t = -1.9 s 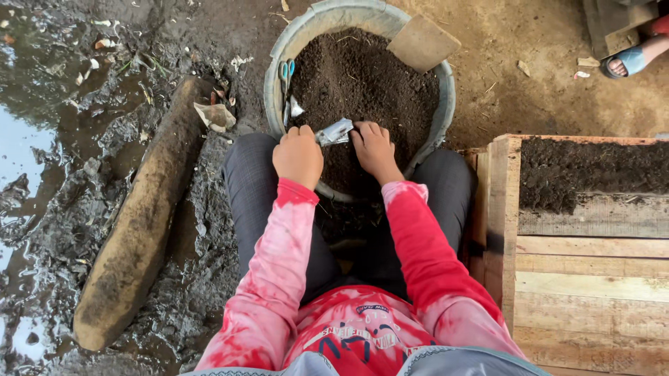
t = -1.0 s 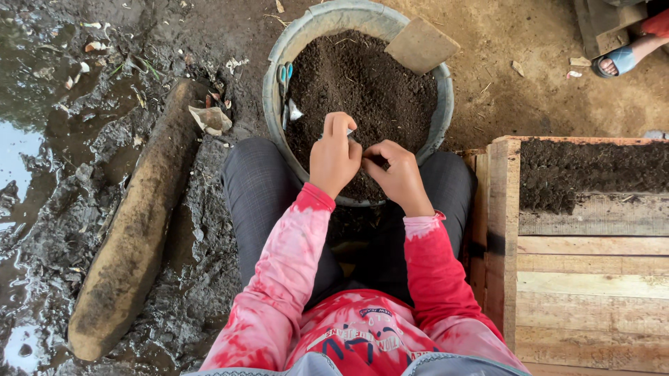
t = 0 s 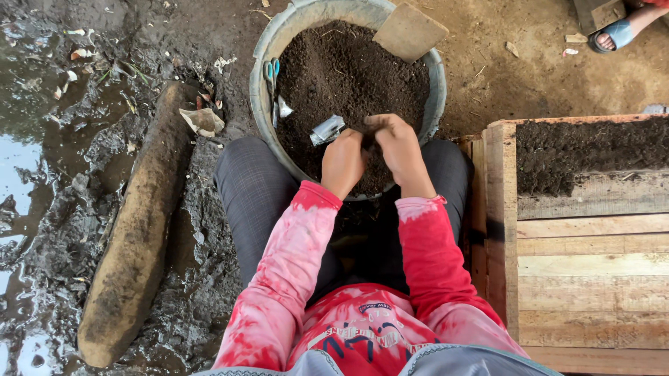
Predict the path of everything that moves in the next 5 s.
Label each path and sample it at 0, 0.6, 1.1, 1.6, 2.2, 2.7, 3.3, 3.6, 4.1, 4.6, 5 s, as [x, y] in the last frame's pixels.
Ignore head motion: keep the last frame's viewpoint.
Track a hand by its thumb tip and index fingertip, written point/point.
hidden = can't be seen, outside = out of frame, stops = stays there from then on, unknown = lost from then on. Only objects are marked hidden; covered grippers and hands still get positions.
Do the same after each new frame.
small clear plastic seedling bag: [365, 139] [352, 139] [360, 142] [364, 142] [604, 184] [585, 180] hidden hidden hidden hidden hidden
small clear plastic seedling bag: hidden hidden hidden hidden hidden hidden [338, 123] [348, 122] [357, 121] [369, 137] [373, 131]
left hand: [361, 150]/[364, 140] [337, 122]/[358, 133] [342, 117]/[363, 140] [349, 125]/[364, 136] [527, 237]/[533, 207] [442, 170]/[444, 158] [339, 126]/[332, 128] [344, 129]/[338, 128] [346, 123]/[350, 121] [364, 149]/[364, 139] [347, 110]/[354, 115]
right hand: [377, 130]/[370, 115] [366, 116]/[365, 121] [410, 99]/[400, 104] [369, 138]/[380, 111] [585, 189]/[609, 184] [576, 174]/[587, 169] [355, 129]/[357, 119] [354, 126]/[353, 126] [367, 122]/[363, 127] [382, 131]/[377, 107] [364, 135]/[372, 116]

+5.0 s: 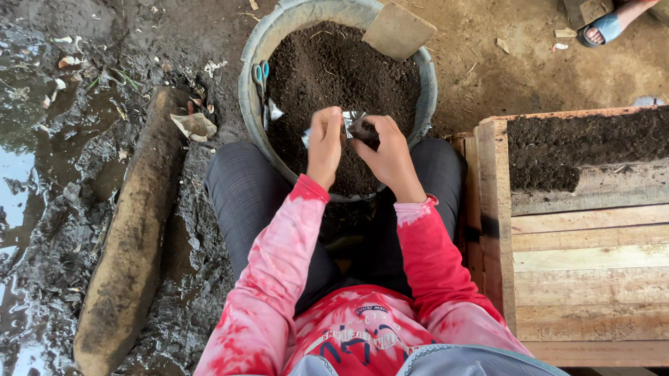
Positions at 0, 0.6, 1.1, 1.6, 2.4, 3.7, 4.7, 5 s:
small clear plastic seedling bag: [363, 132] [332, 127] [360, 131] [364, 135] [587, 173] hidden hidden hidden
small clear plastic seedling bag: [352, 118] [352, 118] [352, 118] [352, 118] [352, 118] [360, 110] [356, 126] [366, 132]
left hand: [335, 111]/[343, 116] [310, 108]/[338, 129] [349, 121]/[367, 145] [358, 121]/[368, 123] [512, 234]/[526, 200] [362, 110]/[358, 117] [350, 125]/[355, 120] [358, 144]/[360, 132]
right hand: [354, 136]/[361, 117] [338, 148]/[343, 138] [407, 95]/[396, 107] [353, 142]/[364, 117] [581, 180]/[578, 184] [367, 119]/[370, 112] [391, 101]/[380, 106] [378, 110]/[372, 99]

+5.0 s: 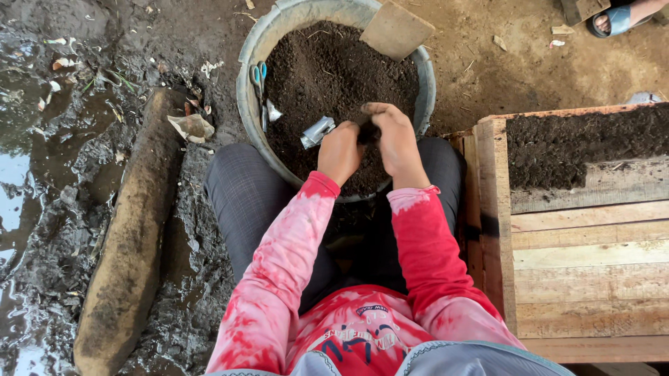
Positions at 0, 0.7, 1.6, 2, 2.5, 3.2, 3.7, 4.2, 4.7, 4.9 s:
small clear plastic seedling bag: [366, 134] [346, 132] [364, 131] [552, 142] [591, 171] hidden hidden hidden hidden hidden
small clear plastic seedling bag: hidden hidden hidden hidden hidden [327, 124] [327, 127] [350, 131] [360, 142] [359, 131]
left hand: [357, 146]/[359, 134] [326, 110]/[350, 123] [350, 117]/[363, 123] [481, 183]/[479, 162] [499, 229]/[508, 202] [322, 133]/[315, 134] [319, 125]/[315, 116] [341, 128]/[346, 125] [357, 146]/[361, 135] [332, 111]/[343, 119]
right hand: [378, 113]/[371, 101] [356, 133]/[355, 134] [358, 141]/[369, 116] [545, 148]/[557, 138] [590, 175]/[588, 176] [339, 137]/[342, 125] [346, 123]/[344, 121] [383, 104]/[380, 116] [364, 151]/[361, 120] [349, 136]/[354, 122]

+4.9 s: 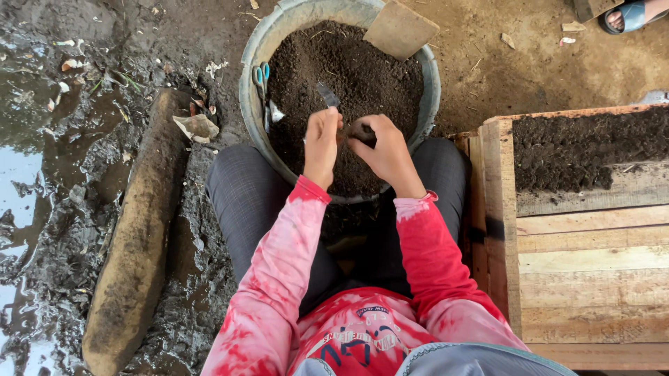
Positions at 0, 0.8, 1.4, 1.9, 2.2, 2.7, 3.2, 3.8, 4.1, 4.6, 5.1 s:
small clear plastic seedling bag: [361, 132] [356, 142] [369, 136] [644, 168] [622, 167] hidden hidden hidden hidden hidden hidden
small clear plastic seedling bag: [328, 95] [328, 95] [328, 95] [328, 95] [328, 95] [328, 95] [369, 85] [362, 115] [343, 119] [366, 123] [365, 141]
left hand: [333, 112]/[344, 120] [342, 116]/[364, 136] [355, 123]/[367, 132] [526, 221]/[530, 197] [520, 228]/[527, 204] [324, 113]/[318, 101] [349, 105]/[339, 97] [361, 117]/[357, 121] [330, 118]/[328, 109] [354, 131]/[358, 129] [361, 138]/[363, 127]
right hand: [350, 137]/[355, 122] [405, 104]/[399, 107] [363, 148]/[377, 115] [621, 176]/[643, 166] [615, 171]/[612, 182] [372, 117]/[368, 103] [358, 92]/[361, 91] [369, 118]/[368, 113] [350, 111]/[351, 101] [394, 100]/[387, 109] [360, 154]/[360, 124]

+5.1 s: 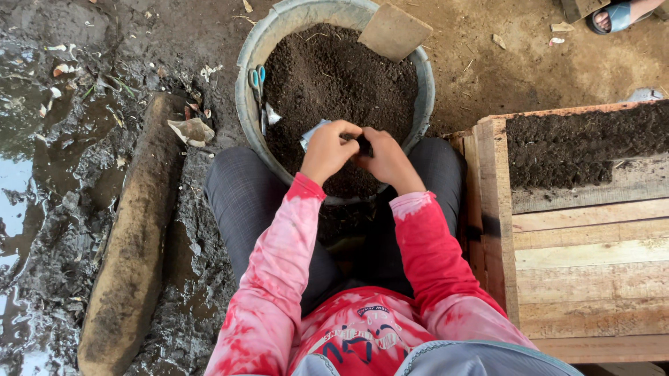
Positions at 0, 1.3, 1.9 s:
small clear plastic seedling bag: [361, 144] [355, 143] [477, 134]
left hand: [357, 141]/[359, 131] [340, 120]/[362, 138] [405, 136]/[402, 127]
right hand: [356, 157]/[355, 128] [390, 100]/[381, 105] [462, 143]/[478, 125]

